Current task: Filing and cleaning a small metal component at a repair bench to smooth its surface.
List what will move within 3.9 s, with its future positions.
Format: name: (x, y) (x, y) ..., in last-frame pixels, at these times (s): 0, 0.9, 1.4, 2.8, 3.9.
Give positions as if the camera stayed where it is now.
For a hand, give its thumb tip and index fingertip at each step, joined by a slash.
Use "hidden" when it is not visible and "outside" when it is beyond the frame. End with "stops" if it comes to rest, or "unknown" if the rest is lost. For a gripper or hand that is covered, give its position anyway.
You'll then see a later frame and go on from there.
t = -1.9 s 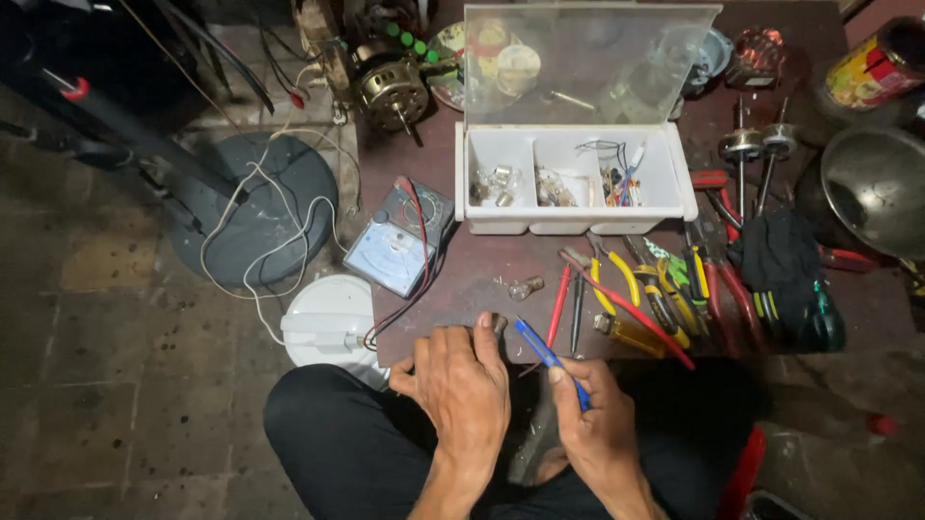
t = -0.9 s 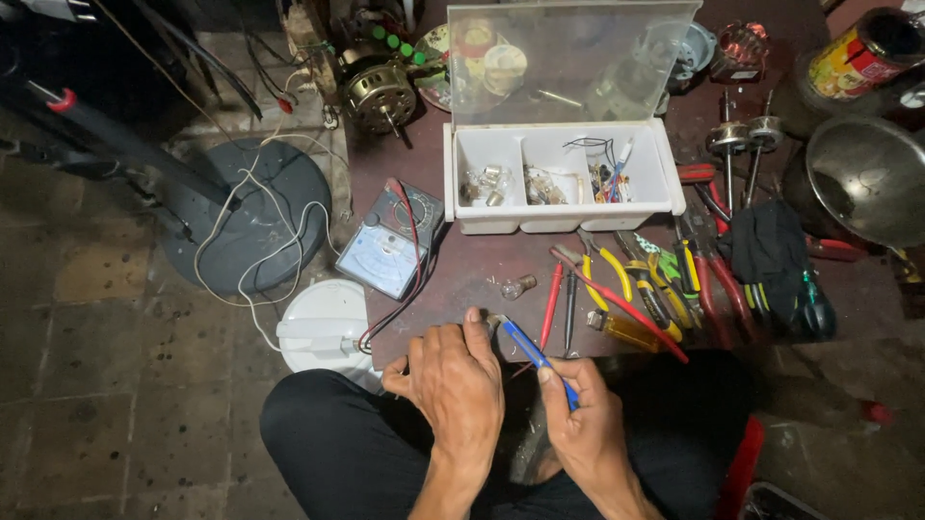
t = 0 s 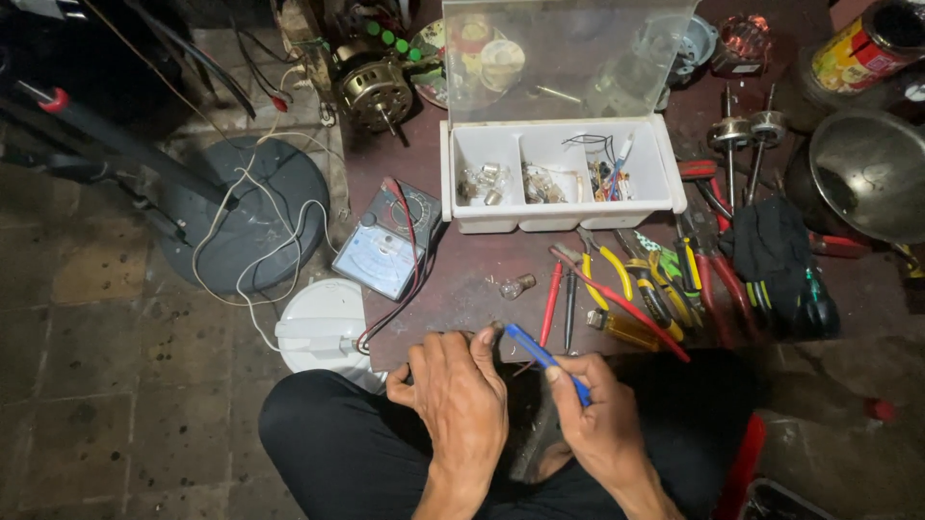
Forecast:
blue utility knife: (546, 361) (556, 361) (553, 366) (561, 360) (712, 235)
left hand: (489, 330)/(471, 358) (494, 345)/(475, 359) (492, 347)/(474, 360) (504, 348)/(481, 355) (485, 347)/(473, 328)
right hand: (556, 375)/(553, 372) (567, 376)/(566, 370) (564, 382)/(562, 377) (571, 374)/(570, 374) (637, 314)/(649, 302)

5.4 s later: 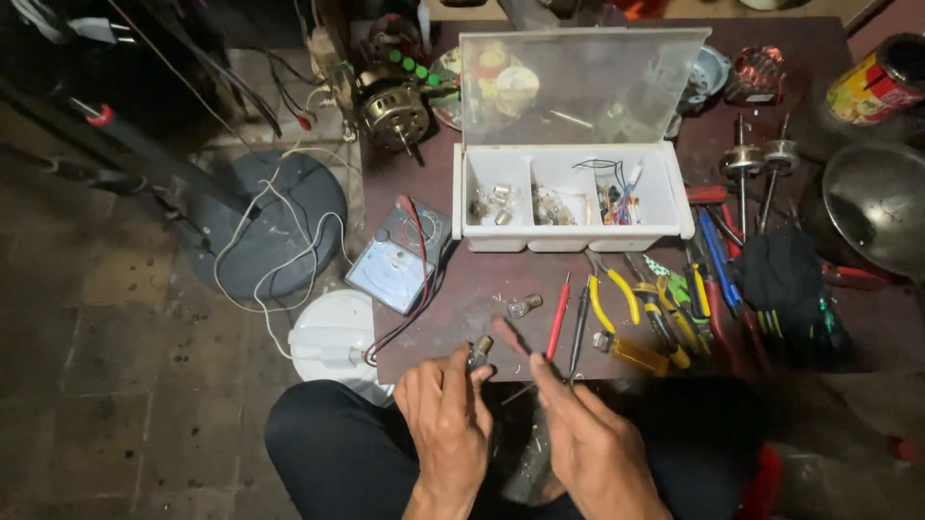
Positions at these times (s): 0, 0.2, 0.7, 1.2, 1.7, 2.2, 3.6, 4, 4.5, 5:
red toothbrush: (538, 363) (517, 369) (541, 350) (531, 405) (514, 381) (511, 403) (511, 389) (515, 391) (518, 379) (523, 389)
small light bulb with metal base: (478, 351) (478, 356) (476, 351) (482, 373) (479, 380) (464, 387) (472, 374) (478, 370) stops
left hand: (474, 368)/(469, 346) (480, 365)/(469, 347) (473, 368)/(467, 348) (476, 393)/(472, 384) (476, 394)/(475, 391) (460, 388)/(466, 408) (477, 383)/(466, 371) (481, 382)/(468, 353) (486, 386)/(474, 363) (487, 387)/(477, 366)
right hand: (554, 403)/(540, 359) (530, 407)/(515, 359) (549, 390)/(540, 343) (547, 443)/(538, 402) (530, 421)/(515, 374) (527, 443)/(514, 396) (524, 425)/(513, 380) (526, 432)/(517, 383) (531, 417)/(519, 370) (541, 429)/(525, 385)

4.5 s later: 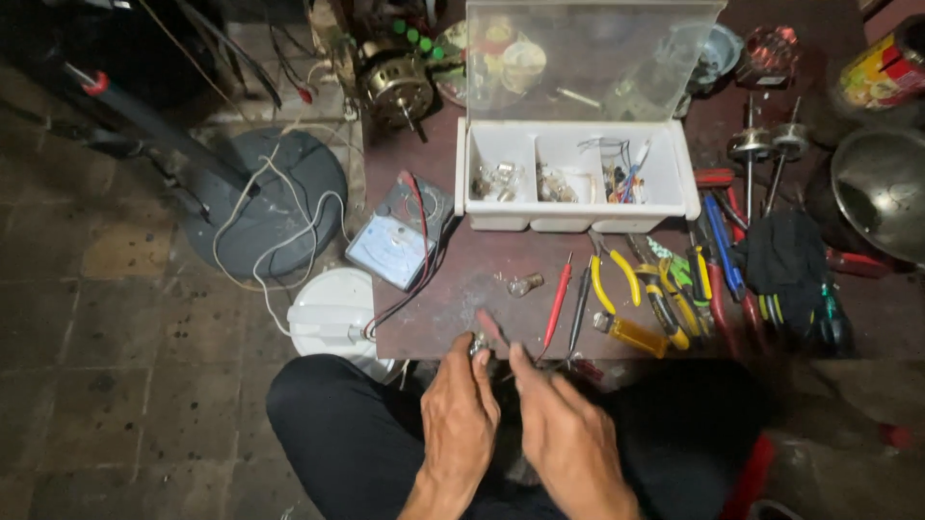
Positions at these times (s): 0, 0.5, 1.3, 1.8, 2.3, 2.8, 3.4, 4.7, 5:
red toothbrush: (516, 354) (521, 364) (525, 367) (549, 355) (525, 382) (523, 368) (518, 369) (548, 365) (523, 368)
left hand: (484, 359)/(472, 337) (485, 360)/(476, 340) (489, 362)/(477, 338) (485, 367)/(470, 344) (477, 356)/(482, 368) (479, 358)/(480, 367) (480, 364)/(473, 348) (474, 349)/(467, 332) (483, 350)/(470, 328)
right hand: (528, 391)/(518, 345) (538, 404)/(523, 360) (545, 406)/(524, 364) (561, 395)/(549, 352) (536, 419)/(526, 377) (543, 403)/(527, 361) (532, 409)/(518, 364) (559, 407)/(550, 361) (534, 406)/(525, 362)

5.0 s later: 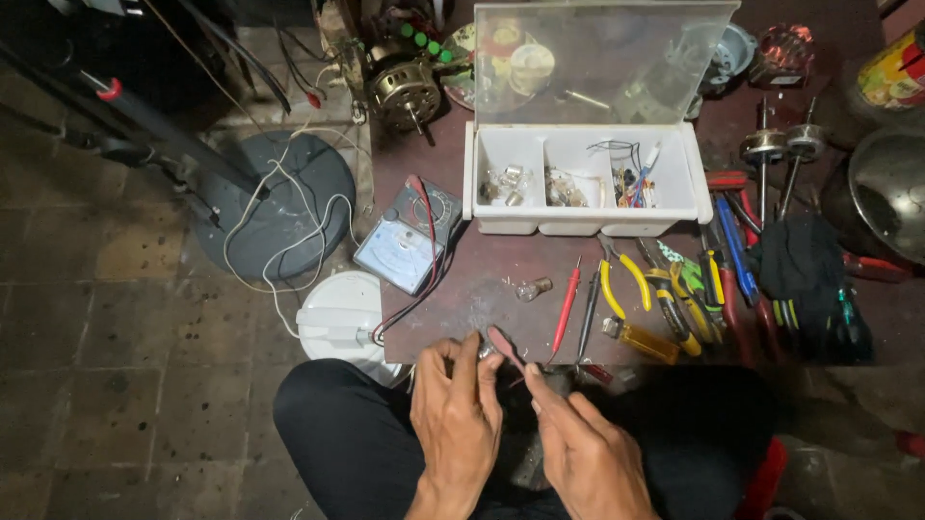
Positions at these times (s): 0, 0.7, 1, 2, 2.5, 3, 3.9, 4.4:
red toothbrush: (530, 374) (534, 387) (533, 384) (568, 395) (557, 339) (533, 364) (616, 321) (616, 321)
small light bulb with metal base: (484, 351) (486, 351) (487, 351) (498, 346) (496, 348) (495, 355) (496, 349) (563, 345)
dark grey cloth glove: (799, 266) (799, 266) (799, 266) (799, 266) (799, 266) (799, 266) (799, 266) (689, 333)
left hand: (490, 357)/(477, 335) (479, 363)/(483, 340) (470, 373)/(483, 341) (477, 365)/(486, 337) (483, 366)/(486, 340) (484, 363)/(483, 347) (493, 364)/(479, 336) (565, 364)/(555, 331)
right hand: (542, 413)/(532, 368) (548, 417)/(533, 374) (550, 421)/(537, 383) (577, 435)/(572, 395) (561, 379)/(556, 340) (539, 402)/(532, 359) (777, 276)/(847, 240) (711, 358)/(733, 339)

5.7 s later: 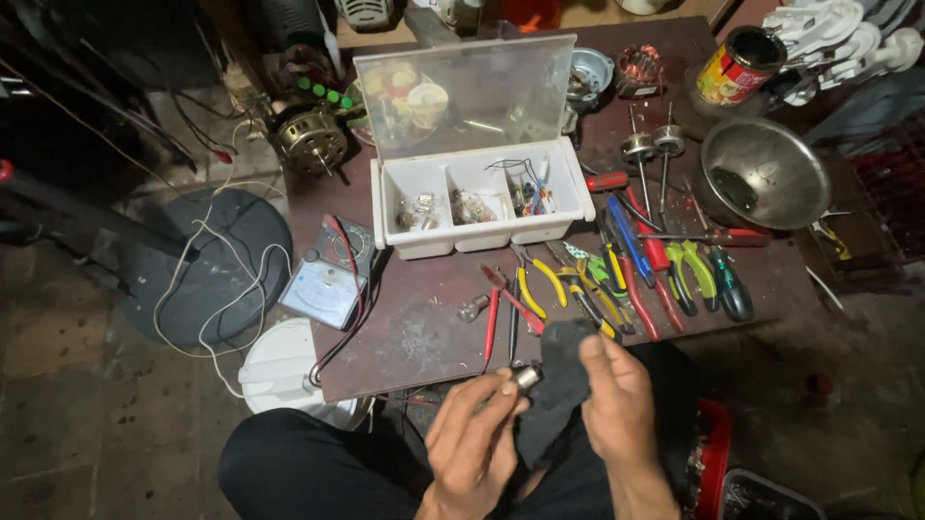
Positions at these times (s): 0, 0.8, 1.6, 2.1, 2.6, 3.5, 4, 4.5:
small light bulb with metal base: (523, 380) (525, 372) (533, 393) (502, 392) (508, 403) (515, 407) (539, 441) (483, 386)
dark grey cloth glove: (558, 378) (542, 379) (561, 387) (542, 398) (542, 407) (539, 408) (538, 394) (603, 367)
left hand: (520, 402)/(513, 388) (516, 395)/(519, 380) (537, 440)/(543, 411) (500, 404)/(496, 371) (499, 412)/(500, 381) (497, 405)/(521, 392) (521, 446)/(539, 402) (481, 408)/(476, 374)
right hand: (591, 341)/(563, 337) (551, 379)/(532, 350) (556, 374)/(562, 405) (549, 400)/(533, 370) (546, 378)/(537, 390) (544, 388)/(529, 379) (535, 379)/(543, 403) (617, 324)/(617, 349)

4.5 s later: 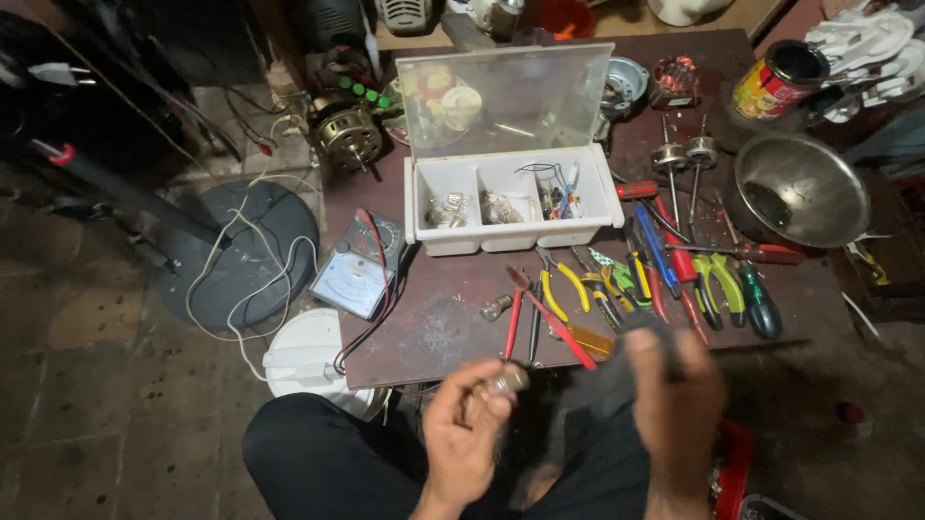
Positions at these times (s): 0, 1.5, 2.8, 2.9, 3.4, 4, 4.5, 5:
red toothbrush: (555, 322) (555, 322) (555, 322) (555, 322) (556, 323) (511, 393) (506, 392) (500, 389)
small light bulb with metal base: (506, 381) (470, 342) hidden hidden hidden hidden hidden hidden
small light bulb with metal base: (497, 308) (497, 308) (499, 283) (498, 297) (481, 346) (457, 365) stops
dark grey cloth glove: (624, 373) (660, 291) stops
left hand: (504, 402)/(500, 370) (479, 358)/(462, 337) (491, 272)/(490, 268) (501, 304)/(487, 285) (483, 358)/(466, 343) (452, 373)/(446, 353) stops
right hand: (642, 331)/(640, 356) (659, 311)/(684, 329) (752, 356)/(753, 349) (740, 351)/(735, 361) (559, 343)/(561, 323) (528, 415)/(515, 386) (530, 427)/(514, 385) (520, 420)/(508, 382)

